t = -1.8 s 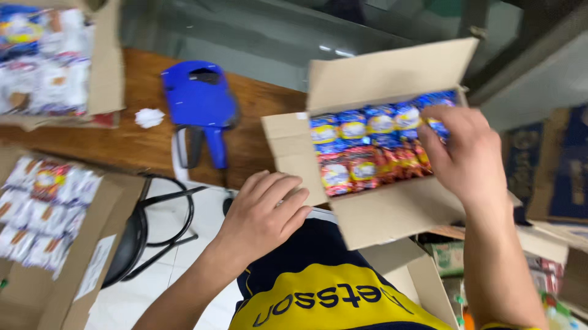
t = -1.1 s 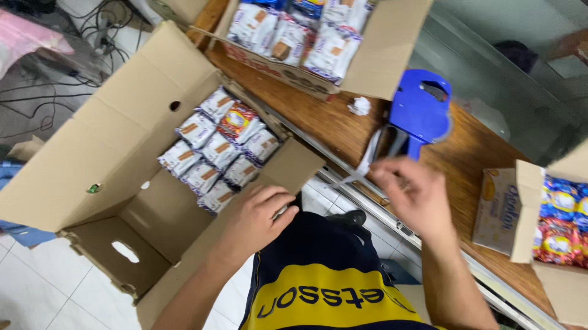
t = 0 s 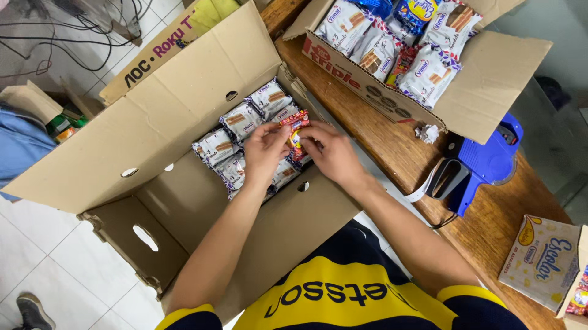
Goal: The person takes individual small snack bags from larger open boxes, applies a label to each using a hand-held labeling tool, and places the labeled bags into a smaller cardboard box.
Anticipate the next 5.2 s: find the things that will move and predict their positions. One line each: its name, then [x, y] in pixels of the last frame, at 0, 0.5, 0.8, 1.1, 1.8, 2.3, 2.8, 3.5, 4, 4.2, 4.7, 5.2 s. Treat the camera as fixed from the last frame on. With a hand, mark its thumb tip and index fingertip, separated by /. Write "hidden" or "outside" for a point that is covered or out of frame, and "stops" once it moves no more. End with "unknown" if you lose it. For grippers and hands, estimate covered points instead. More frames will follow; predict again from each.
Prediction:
red snack bag: [296, 134] [310, 145] [317, 153] [318, 161] [321, 172] [325, 173] [333, 176] [344, 184] [348, 186] [348, 187] [351, 183] [354, 179]
left hand: [289, 127]/[283, 126] [307, 155]/[304, 158] [314, 165]/[313, 169] [314, 172]/[313, 178] [318, 182]/[316, 189] [320, 181]/[319, 185] [333, 192]/[331, 204] [344, 206]/[343, 219] [351, 209]/[350, 221] [345, 206]/[345, 218] [351, 205]/[351, 216] [355, 200]/[351, 216]
right hand: [301, 141]/[296, 134] [313, 163]/[316, 159] [324, 172]/[324, 170] [339, 177]/[334, 176] [340, 192]/[345, 193] [344, 195]/[338, 194] [348, 193]/[352, 199] [353, 197]/[357, 199] [363, 199]/[363, 206] [366, 202]/[363, 206] [365, 198]/[363, 199] [369, 198]/[367, 201]

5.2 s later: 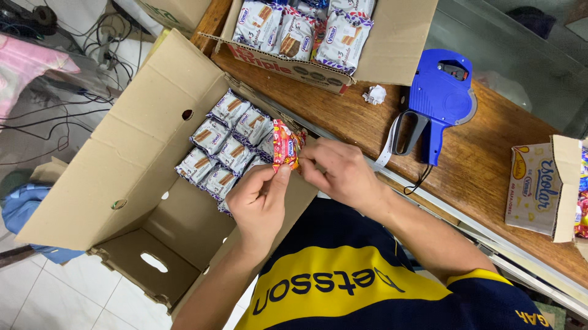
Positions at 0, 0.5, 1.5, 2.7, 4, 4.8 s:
red snack bag: [288, 147] [282, 151] [280, 155] [289, 152] [348, 146] [436, 199]
blue label gun: [440, 97] [440, 97] [440, 97] [440, 97] [443, 133] [473, 233]
left hand: [284, 163]/[285, 178] [278, 169]/[279, 182] [283, 171]/[272, 157] [287, 158]/[273, 144] [335, 136]/[330, 124] [411, 195]/[425, 192]
right hand: [299, 158]/[299, 162] [298, 158]/[298, 168] [311, 166]/[307, 172] [375, 93]/[378, 94] [428, 176]/[438, 157] [428, 254]/[432, 243]

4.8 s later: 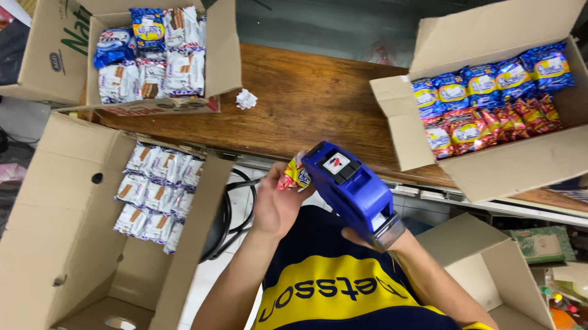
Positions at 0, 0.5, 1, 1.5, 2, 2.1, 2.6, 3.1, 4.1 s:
red snack bag: [295, 173] [333, 179] [344, 183] [306, 179] [274, 166] [269, 163] [264, 165] [363, 173] [479, 128]
blue label gun: [351, 191] [392, 211] [394, 212] [371, 206] [324, 133] [316, 120] [307, 97] stops
left hand: [266, 179]/[288, 171] [337, 195]/[326, 171] [335, 182]/[334, 168] [290, 180]/[292, 168] [260, 167]/[257, 153] [259, 165]/[255, 150] [260, 165]/[251, 149] [364, 187]/[352, 153] [473, 141]/[467, 145]
right hand: [341, 224]/[341, 212] [389, 246]/[387, 232] [386, 246]/[391, 231] [383, 245]/[380, 218] [320, 160]/[332, 142] [317, 144]/[337, 121] [302, 120]/[336, 86] [379, 190]/[390, 149] [505, 130]/[496, 119]

